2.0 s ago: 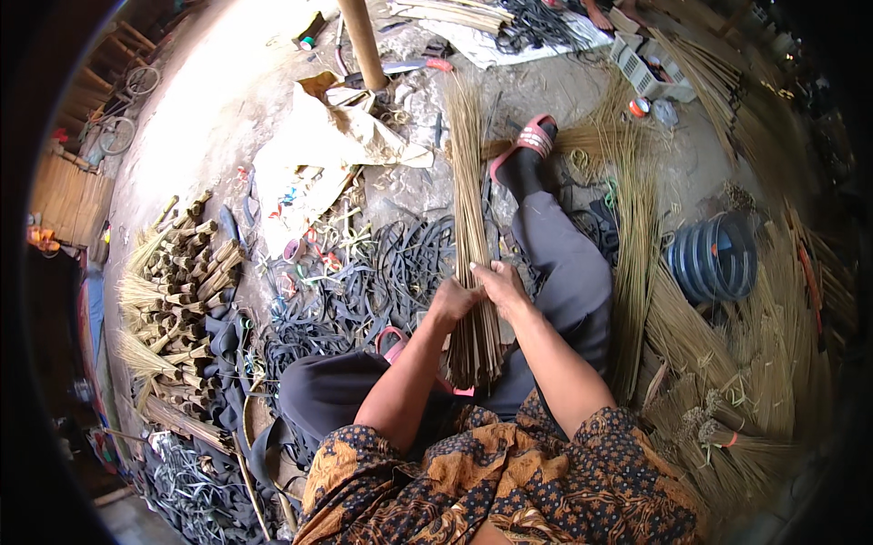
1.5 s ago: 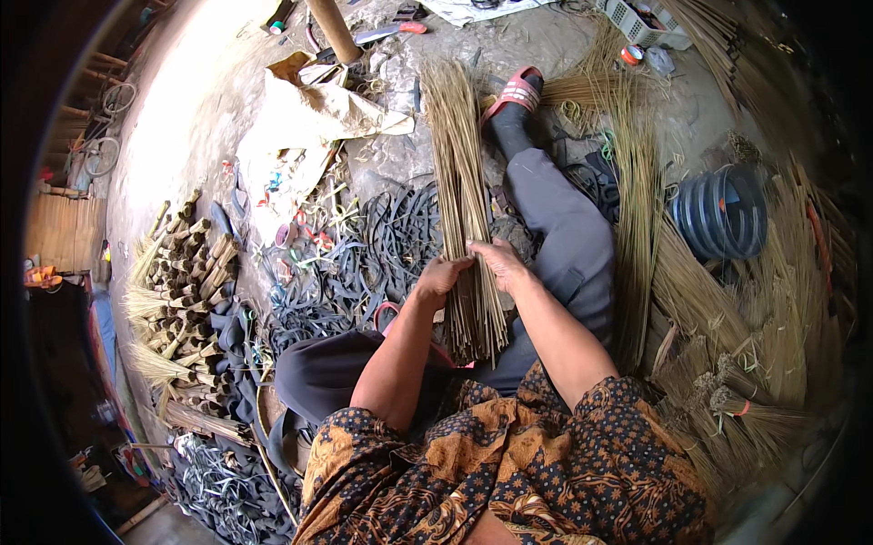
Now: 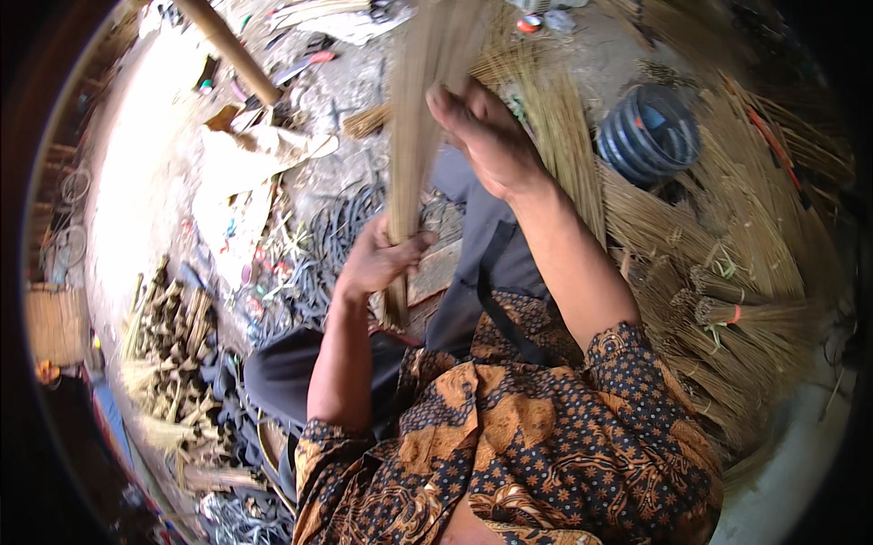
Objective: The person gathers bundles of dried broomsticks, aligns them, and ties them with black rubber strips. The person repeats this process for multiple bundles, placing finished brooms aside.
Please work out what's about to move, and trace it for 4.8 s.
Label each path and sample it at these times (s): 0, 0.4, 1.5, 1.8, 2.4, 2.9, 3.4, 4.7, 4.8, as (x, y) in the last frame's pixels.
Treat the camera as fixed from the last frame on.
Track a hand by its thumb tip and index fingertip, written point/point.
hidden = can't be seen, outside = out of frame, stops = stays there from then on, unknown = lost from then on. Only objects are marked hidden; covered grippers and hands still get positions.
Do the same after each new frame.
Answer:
tan broomstick bundle: (413, 143) (378, 150) (376, 163) (416, 138) (430, 149) (414, 147) (433, 104) (268, 141) (270, 136)
left hand: (433, 237)/(420, 235) (428, 225)/(425, 208) (448, 240)/(438, 217) (453, 247)/(445, 232) (461, 253)/(453, 259) (454, 267)/(446, 271) (419, 255)/(399, 246) (263, 240)/(250, 250) (264, 237)/(251, 246)
right hand: (440, 120)/(428, 78) (353, 201)/(350, 195) (387, 228)/(389, 217) (394, 209)/(399, 207) (396, 188)/(395, 187) (382, 194)/(388, 206) (380, 169)/(374, 185) (398, 204)/(404, 200) (396, 206)/(403, 210)

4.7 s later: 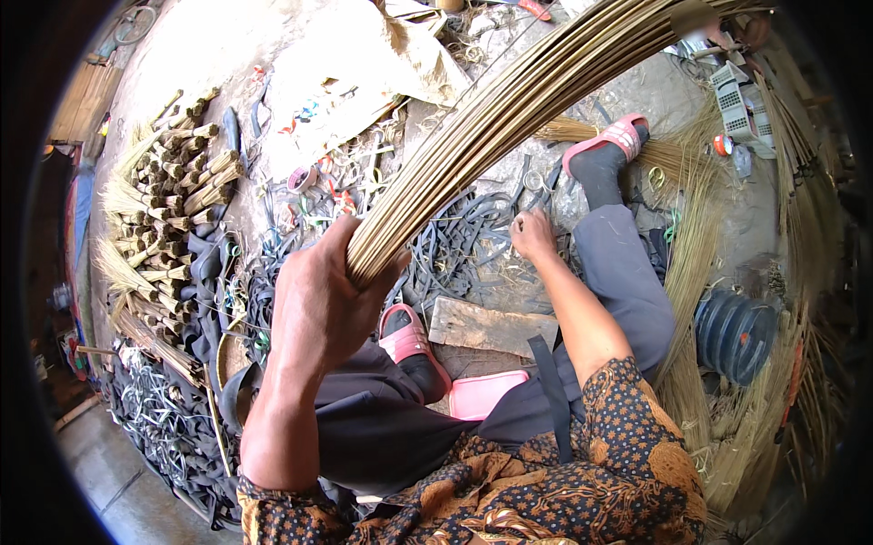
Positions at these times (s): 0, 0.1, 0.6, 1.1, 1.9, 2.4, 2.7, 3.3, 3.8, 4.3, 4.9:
tan broomstick bundle: (498, 116) (510, 115) (616, 163) (644, 213) (669, 227) (636, 453) (647, 239) (653, 232) (639, 247) (644, 224) (683, 345)
black rubber strip: (516, 225) (519, 232) (575, 319) (521, 264) (543, 317) (554, 391) (549, 320) (539, 326) (524, 309) (522, 325) (540, 379)
left hand: (404, 261)/(368, 252) (407, 255)/(372, 245) (486, 256)/(450, 245) (499, 260)/(464, 181) (523, 330)/(509, 309) (534, 480)/(540, 450) (532, 336)/(516, 304) (511, 292)/(483, 278) (510, 295)/(489, 221) (510, 311)/(494, 281) (540, 423)/(546, 398)
right hand: (514, 226)/(520, 224) (514, 232)/(516, 238) (593, 303)/(571, 282) (523, 265)/(541, 235) (574, 359)/(580, 353) (577, 298)/(584, 285) (579, 328)/(575, 294) (541, 370)/(528, 373) (544, 361)/(533, 381) (550, 399)/(545, 385) (548, 367)/(543, 345)

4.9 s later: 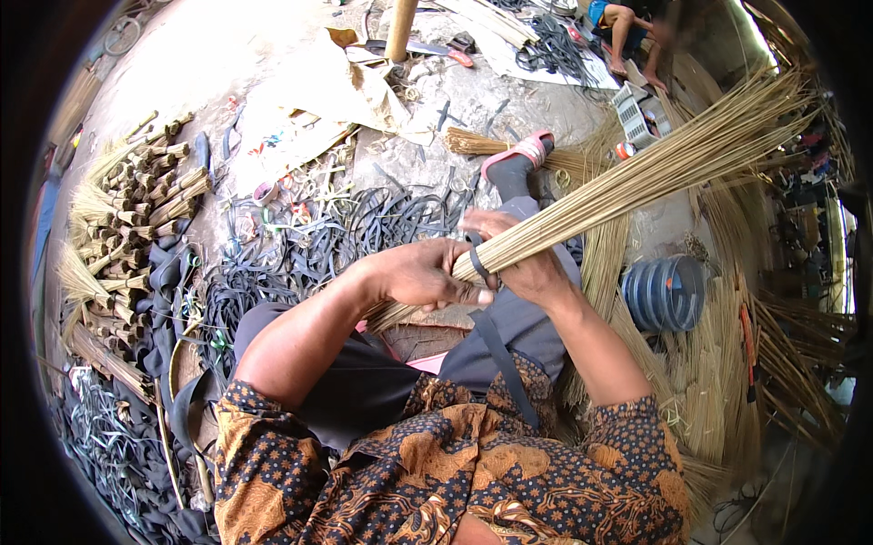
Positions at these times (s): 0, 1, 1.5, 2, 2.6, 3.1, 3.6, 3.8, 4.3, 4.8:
tan broomstick bundle: (580, 211) (529, 178) (542, 167) (585, 195) (582, 200) (535, 162) (496, 123) (484, 122) (505, 133) (445, 95)
black rubber strip: (477, 260) (461, 221) (468, 227) (481, 257) (481, 245) (474, 220) (469, 174) (463, 170) (480, 176) (473, 224)
left hand: (487, 306)/(488, 294) (445, 226)/(437, 217) (466, 230)/(449, 234) (501, 265)/(487, 283) (480, 266)/(449, 254) (485, 234)/(459, 234) (476, 178)/(466, 179) (469, 173)/(462, 172) (476, 181)/(482, 190) (503, 138)/(487, 159)
right hand: (480, 241)/(472, 223) (475, 234)/(462, 246) (495, 249)/(484, 268) (505, 266)/(504, 264) (493, 227)/(464, 213) (505, 228)/(510, 222) (486, 208)/(503, 199) (481, 202)/(495, 186) (506, 191)/(519, 182) (435, 267)/(447, 269)

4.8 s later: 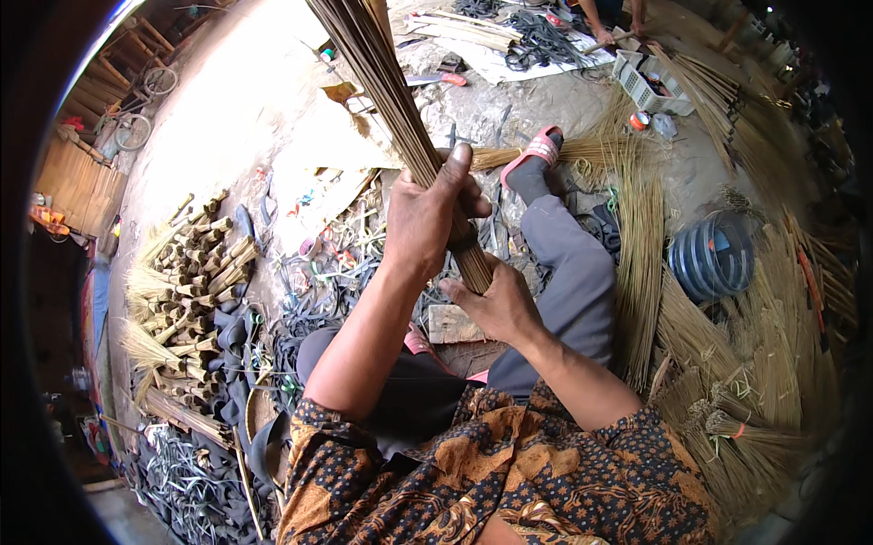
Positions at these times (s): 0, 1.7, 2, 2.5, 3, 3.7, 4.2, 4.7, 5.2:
tan broomstick bundle: (409, 134) (415, 165) (421, 184) (422, 243) (412, 210) (409, 175) (400, 223) (421, 184) (333, 189)
black rubber strip: (462, 241) (474, 274) (480, 277) hidden hidden hidden hidden (488, 262) (222, 268)
left hand: (462, 157)/(462, 178) (486, 225)/(482, 243) (472, 203)/(471, 226) (483, 268)/(478, 283) (480, 281)/(475, 296) (491, 240)/(491, 263) (491, 283)/(484, 299) (478, 242)/(487, 246) (409, 226)/(410, 239)
right hand: (449, 286)/(464, 285) (480, 327)/(480, 319) (491, 340)/(481, 331) (578, 288)/(578, 275) (576, 286)/(573, 283) (480, 318)/(484, 296) (574, 292)/(586, 270) (492, 310)/(511, 277) (510, 294)/(503, 274)

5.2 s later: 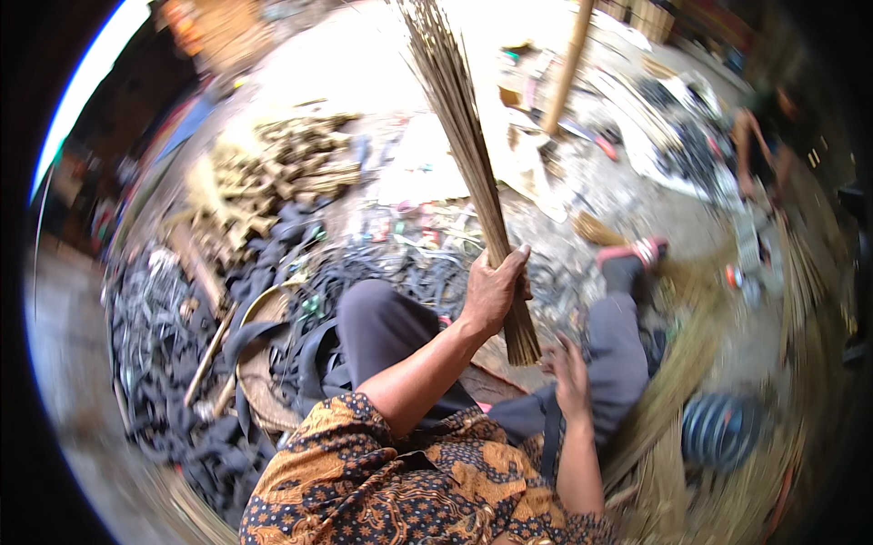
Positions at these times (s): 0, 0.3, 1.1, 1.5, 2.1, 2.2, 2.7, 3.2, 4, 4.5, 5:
tan broomstick bundle: (477, 177) (225, 96) hidden hidden hidden hidden hidden hidden hidden hidden hidden
black rubber strip: (340, 173) (233, 109) hidden hidden hidden hidden hidden hidden hidden hidden hidden
greenish broomstick bundle: hidden hidden hidden outside outside outside outside outside (706, 339) (745, 390) (747, 395)
left hand: (520, 248)/(513, 258) (172, 109)/(182, 126) (468, 164)/(472, 170) (533, 197)/(525, 199) (543, 214)/(530, 213) (544, 218)/(533, 216) (535, 220)/(528, 219) (546, 222)/(539, 220) (659, 316)/(650, 321) (699, 318)/(690, 311) (595, 347)/(610, 322)
right hand: (557, 354)/(559, 335) (568, 368)/(569, 359) (650, 444)/(650, 438) outside outside outside outside outside (560, 430)/(569, 422) (627, 363)/(643, 344) (764, 370)/(767, 358)

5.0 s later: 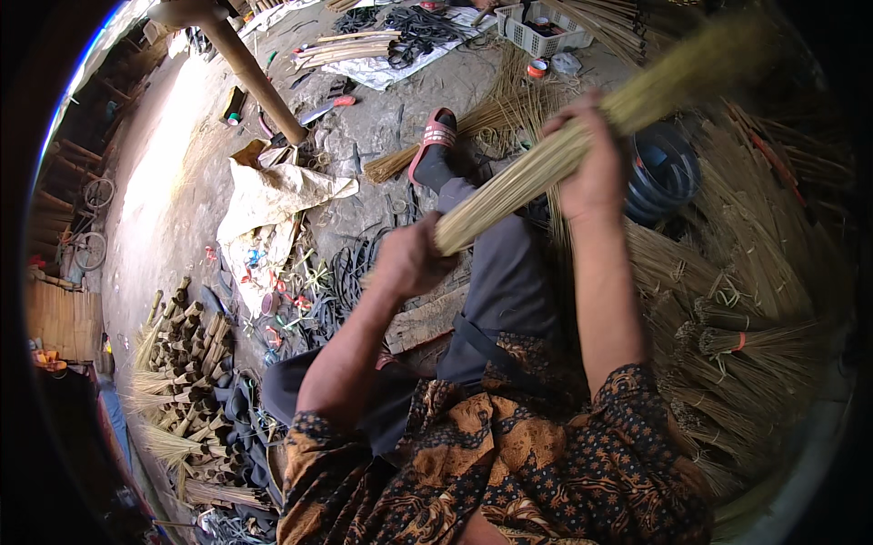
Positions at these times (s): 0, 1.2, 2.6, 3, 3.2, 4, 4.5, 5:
greenish broomstick bundle: (539, 166) (398, 244) (388, 248) (333, 214) (316, 198) (357, 204) (361, 229) (362, 231)
handful of loose greenish broomsticks: hidden hidden (427, 236) (578, 178) (594, 218) (535, 229) stops
left hand: (446, 255)/(436, 226) (445, 298)/(443, 306) (428, 289)/(428, 296) (373, 265)/(373, 275) (360, 253)/(363, 266) (434, 263)/(424, 247) (436, 282)/(430, 265) (448, 285)/(441, 265)
right hand: (590, 108)/(588, 96) (421, 288)/(433, 300) (420, 264)/(428, 274) (571, 205)/(576, 205) (597, 255)/(617, 253) (364, 204)/(363, 204) (382, 270)/(376, 256) (390, 269)/(387, 255)

